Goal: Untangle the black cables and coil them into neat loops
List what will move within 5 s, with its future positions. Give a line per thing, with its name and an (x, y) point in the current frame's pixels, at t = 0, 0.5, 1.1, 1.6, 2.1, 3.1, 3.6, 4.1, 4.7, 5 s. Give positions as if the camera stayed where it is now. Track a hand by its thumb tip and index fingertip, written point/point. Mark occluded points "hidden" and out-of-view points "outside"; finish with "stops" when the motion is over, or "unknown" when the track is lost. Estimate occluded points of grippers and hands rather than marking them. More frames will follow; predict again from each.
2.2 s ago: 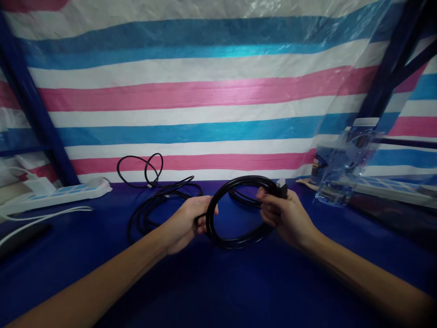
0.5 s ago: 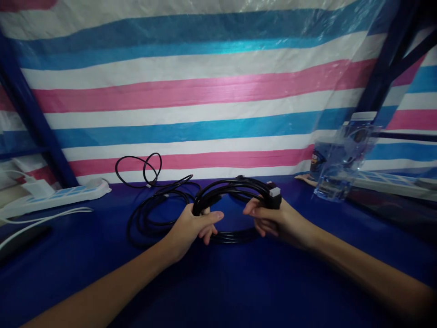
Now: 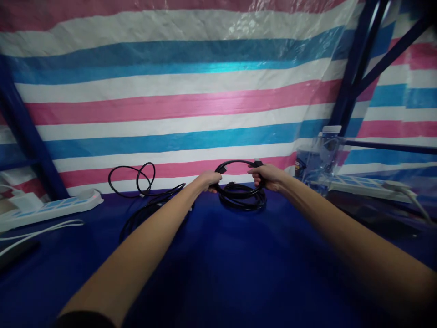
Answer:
black cable: (239, 177) (244, 191) (238, 194) stops
black cable: (143, 219) (143, 219) (143, 219) (150, 220) (154, 175) (218, 170) (226, 174) (224, 207) (206, 241) (200, 242)
left hand: (224, 176)/(221, 181) (232, 188)/(228, 188) (221, 166)/(218, 167) (168, 235)/(157, 242) (103, 121)/(98, 131) (116, 168)/(115, 175) (69, 172)/(75, 182) (135, 170)/(130, 182) (190, 210)/(194, 210) (196, 213)/(217, 241)
right hand: (247, 174)/(249, 172) (252, 189)/(257, 191) (258, 178)/(262, 178) (190, 207)/(188, 206) (157, 250)/(158, 228) (305, 126)/(290, 153) unknown

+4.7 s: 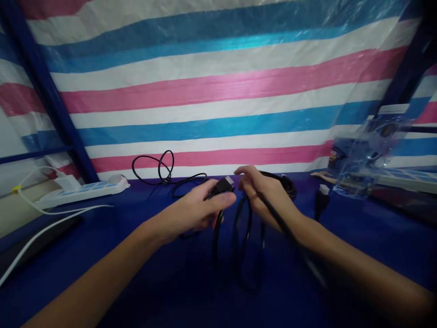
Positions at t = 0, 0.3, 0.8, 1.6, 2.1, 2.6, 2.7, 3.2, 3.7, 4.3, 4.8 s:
black cable: (239, 228) (236, 228) (213, 208) (213, 202) (233, 221) (239, 208) (240, 208) (241, 226) (234, 213) (235, 222) (232, 216)
left hand: (236, 193)/(232, 196) (248, 195)/(268, 227) (205, 172)/(198, 187) (216, 182)/(221, 184) (232, 261)/(227, 259) (233, 207)/(230, 197) (237, 213)/(231, 204) (238, 196)/(256, 227) (245, 228)/(239, 226) (244, 224)/(237, 227) (230, 201)/(218, 210)
right hand: (243, 179)/(234, 174) (250, 185)/(233, 168) (241, 197)/(220, 177) (255, 186)/(230, 168) (235, 217)/(221, 164) (249, 185)/(238, 185) (249, 188)/(236, 187) (248, 190)/(239, 163) (237, 200)/(234, 199) (242, 214)/(237, 219) (238, 202)/(249, 212)

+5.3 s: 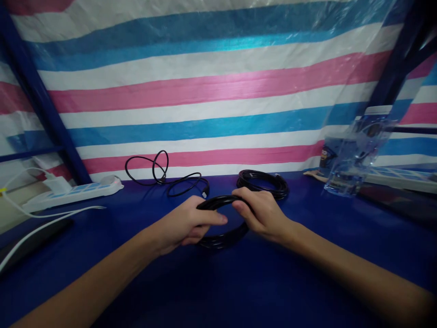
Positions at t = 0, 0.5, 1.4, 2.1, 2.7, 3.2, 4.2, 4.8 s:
black cable: (223, 220) (223, 215) (218, 196) (226, 205) (255, 211) (265, 180) stops
left hand: (229, 218)/(206, 222) (218, 198)/(208, 209) (190, 171)/(203, 190) (201, 178)/(197, 207) (253, 187)/(247, 182) (251, 174)/(253, 175) (253, 172)/(258, 168) (253, 168)/(258, 168)
right hand: (233, 202)/(232, 205) (233, 194)/(237, 207) (234, 179)/(227, 171) (235, 175)/(238, 193) (242, 177)/(243, 188) (254, 166)/(259, 169) (263, 173)/(257, 172) (271, 173)/(275, 181)

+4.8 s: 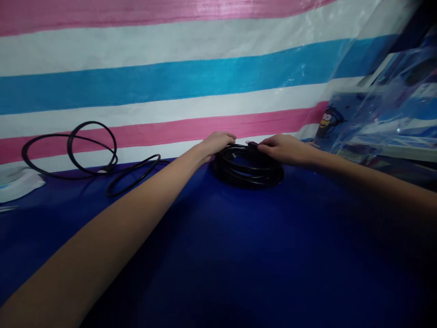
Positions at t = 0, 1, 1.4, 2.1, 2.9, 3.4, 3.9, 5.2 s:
black cable: (247, 159) (244, 168) (245, 168) (248, 164) (253, 179) stops
black cable: (94, 159) (94, 159) (94, 159) (94, 159) (144, 200) (157, 203) (173, 211) (181, 161)
left hand: (234, 145)/(242, 143) (242, 165)/(240, 166) (234, 166)/(232, 160) (251, 135)/(245, 135) outside unknown
right hand: (257, 150)/(263, 160) (240, 192)/(251, 186) (244, 195)/(252, 191) (241, 196)/(241, 170) (212, 177)/(208, 183) (192, 195)/(199, 228) unknown

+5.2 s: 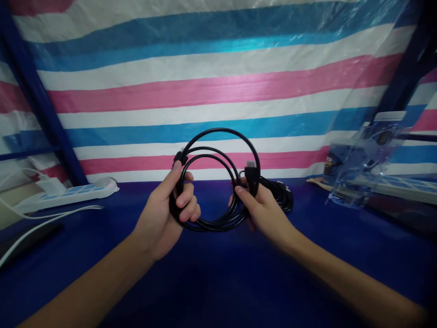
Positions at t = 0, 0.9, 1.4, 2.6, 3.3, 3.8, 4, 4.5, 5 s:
black cable: (215, 182) (233, 210) (228, 215) (221, 216) (208, 218) (217, 214) (221, 216) (213, 221) (219, 224)
left hand: (180, 161)/(195, 180) (220, 203)/(208, 246) (217, 196)/(207, 223) (214, 199)/(221, 213) (204, 194)/(191, 221) (203, 196)/(202, 232) (210, 199)/(195, 238) (217, 210)/(198, 230) (208, 203)/(200, 246)
right hand: (232, 186)/(232, 189) (238, 197)/(233, 186) (250, 205)/(228, 189) (239, 193)/(240, 209) (234, 210)/(225, 202) (230, 203)/(233, 202) (232, 198)/(231, 196) (227, 219)/(226, 197) (235, 198)/(231, 193)

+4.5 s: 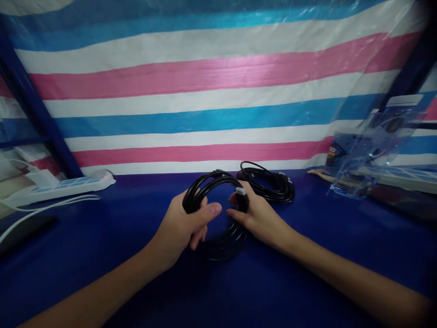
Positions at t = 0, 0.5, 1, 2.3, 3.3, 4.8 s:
black cable: (216, 211) (228, 214) (232, 211) (226, 234) (227, 213) (260, 180)
left hand: (221, 200)/(199, 221) (211, 191)/(202, 238) (212, 185)/(196, 236) (215, 190)/(195, 227) (235, 250)/(209, 280) (256, 166)/(255, 164)
right hand: (229, 209)/(228, 187) (239, 187)/(235, 183) (256, 207)/(230, 192) (233, 197)/(222, 186) (233, 215)/(233, 210) (266, 175)/(265, 175)

